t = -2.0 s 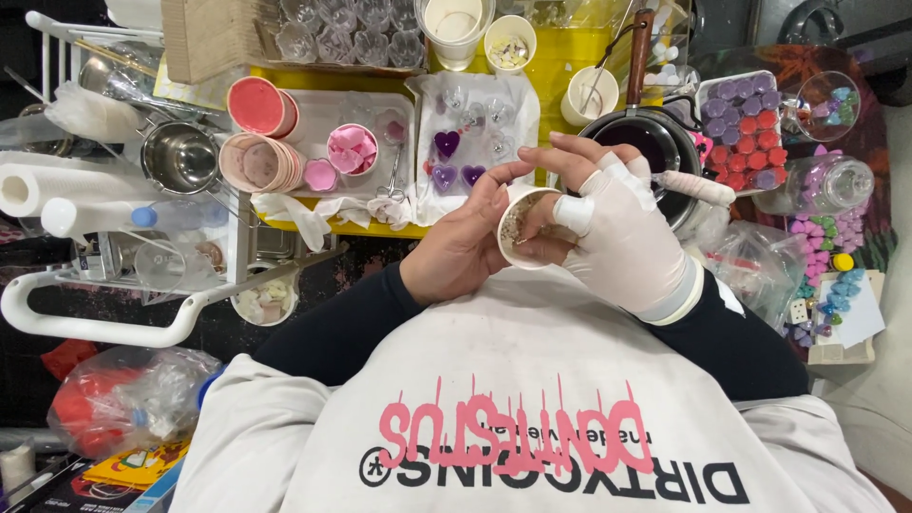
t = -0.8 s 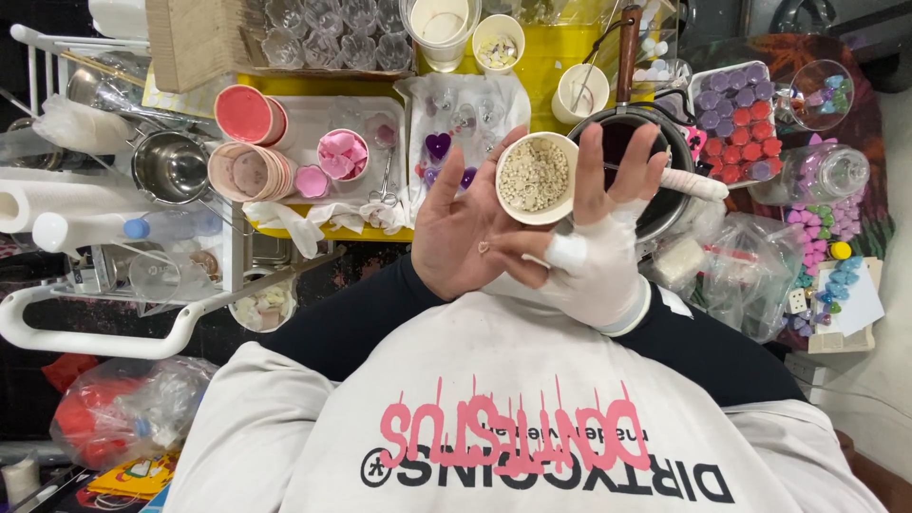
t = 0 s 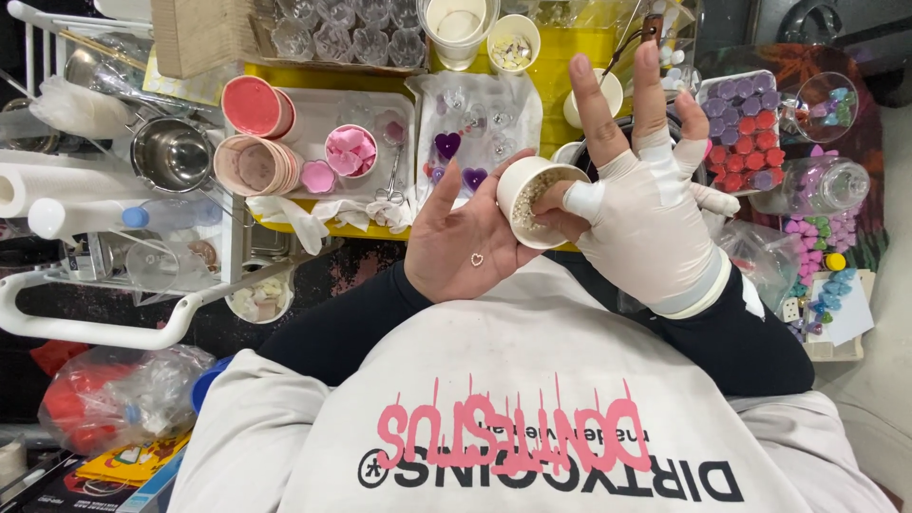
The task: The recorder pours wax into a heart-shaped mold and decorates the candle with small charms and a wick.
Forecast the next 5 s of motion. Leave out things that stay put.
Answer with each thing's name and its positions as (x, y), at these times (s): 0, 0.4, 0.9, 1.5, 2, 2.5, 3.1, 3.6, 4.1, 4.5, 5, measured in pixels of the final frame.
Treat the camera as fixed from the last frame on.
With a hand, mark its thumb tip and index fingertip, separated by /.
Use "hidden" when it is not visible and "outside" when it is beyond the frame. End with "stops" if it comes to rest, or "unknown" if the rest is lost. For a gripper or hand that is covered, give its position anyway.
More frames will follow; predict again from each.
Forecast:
white paper cup of pearl beads: (543, 202) (542, 202) (541, 203) (538, 206) (548, 187) (551, 181) (567, 168) (558, 185) (554, 203) stops
small white heart charms and pearls: (476, 259) (475, 258) (474, 259) (476, 261) (482, 245) (485, 242) (486, 246) (486, 250) (485, 257) stops
left hand: (446, 159)/(537, 152) (448, 158)/(539, 152) (448, 158)/(541, 154) (449, 159)/(543, 156) (457, 143)/(548, 140) (459, 140)/(550, 137) (454, 130)/(561, 140) (457, 138)/(563, 148) (459, 149)/(558, 153) stops
right hand: (543, 222)/(551, 201) (574, 207)/(586, 196) (530, 227)/(546, 210) (540, 210)/(554, 200) (568, 199)/(565, 188) (560, 198)/(568, 181) (502, 248)/(505, 234) (508, 254)/(503, 239) (556, 220)/(564, 206) (541, 211)/(557, 205) (567, 206)/(578, 197)

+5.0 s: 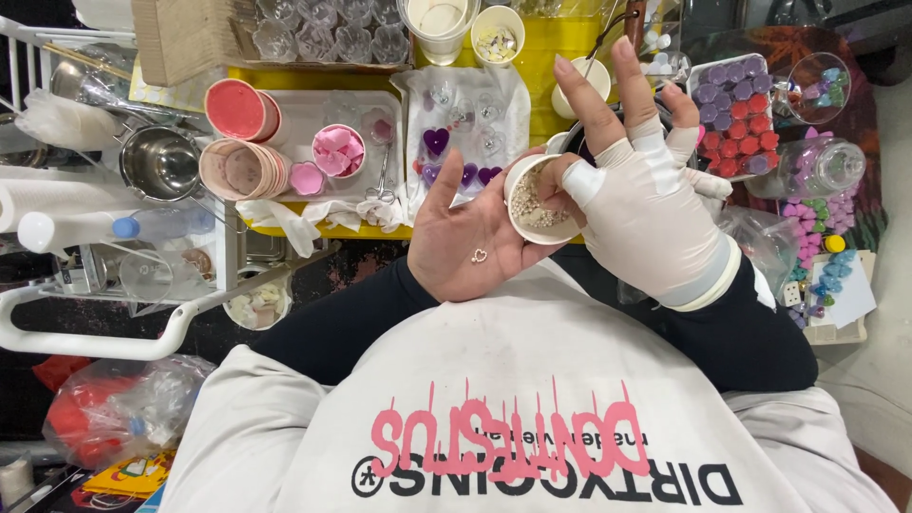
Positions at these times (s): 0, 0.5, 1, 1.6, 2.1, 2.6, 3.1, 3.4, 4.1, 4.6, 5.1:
white paper cup of pearl beads: (546, 198) (546, 195) (559, 178) (561, 184) (548, 195) stops
right hand: (562, 197)/(573, 188) (570, 193)/(581, 180) (510, 247)/(500, 230) (499, 263)/(494, 238) (584, 210)/(589, 191) (544, 223)/(550, 205) (552, 208)/(560, 186) (574, 218)/(570, 173) (542, 214)/(546, 200) (539, 210)/(544, 194) (555, 200)/(561, 187)

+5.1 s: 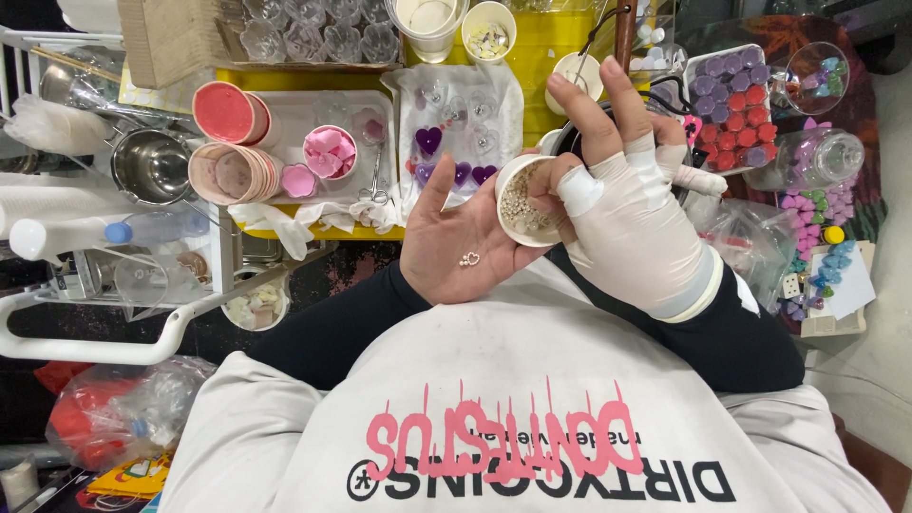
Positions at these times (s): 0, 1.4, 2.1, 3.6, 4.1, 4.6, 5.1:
white paper cup of pearl beads: (537, 201) (522, 162) (529, 163) (526, 187) stops
small white heart charms and pearls: (470, 259) (468, 240) (470, 241) (462, 254) stops
left hand: (441, 152)/(542, 154) (412, 137)/(516, 116) (418, 141)/(520, 123) (425, 150)/(528, 140) stops
right hand: (549, 202)/(555, 188) (492, 254)/(505, 230) (497, 236)/(519, 237) (527, 208)/(537, 189) (540, 180)/(547, 174) stops

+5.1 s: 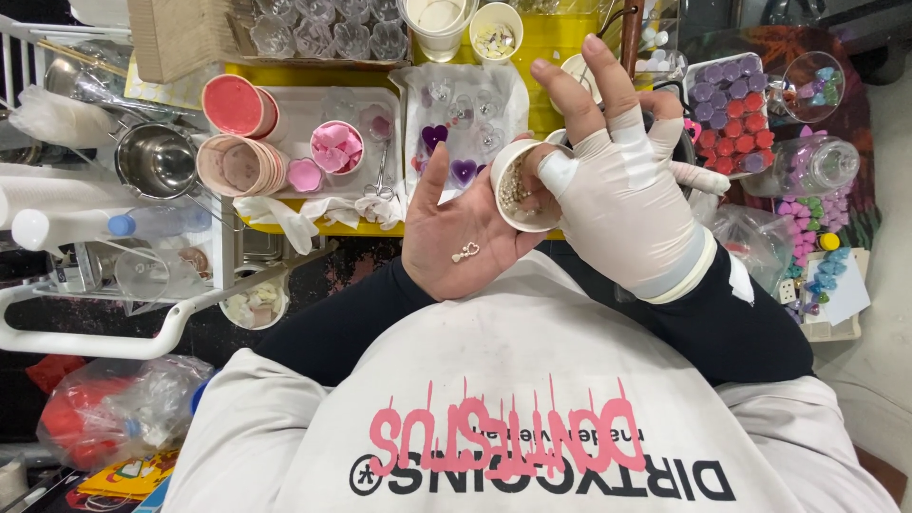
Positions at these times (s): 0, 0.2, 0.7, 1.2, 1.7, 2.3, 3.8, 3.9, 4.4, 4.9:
white paper cup of pearl beads: (532, 185) (533, 185) (535, 169) (537, 172) (527, 174) (557, 167) (614, 23) (612, 22) hidden hidden
small white heart charms and pearls: (466, 251) (468, 250) (469, 242) (464, 246) (462, 246) (466, 250) (438, 228) (439, 230) (429, 234) (431, 233)
left hand: (436, 145)/(536, 139) (436, 144)/(538, 140) (434, 138)/(536, 142) (435, 146)/(516, 149) (430, 140)/(530, 135) (449, 146)/(538, 171) (455, 207)/(502, 147) (453, 200)/(500, 146) (434, 190)/(481, 147) (435, 188)/(483, 146)
right hand: (548, 178)/(553, 171) (553, 172)/(564, 168) (520, 226)/(516, 222) (503, 240)/(490, 229) (505, 241)/(507, 198) (532, 218)/(545, 99) (595, 53)/outside (595, 54)/outside (592, 12)/outside (592, 6)/outside

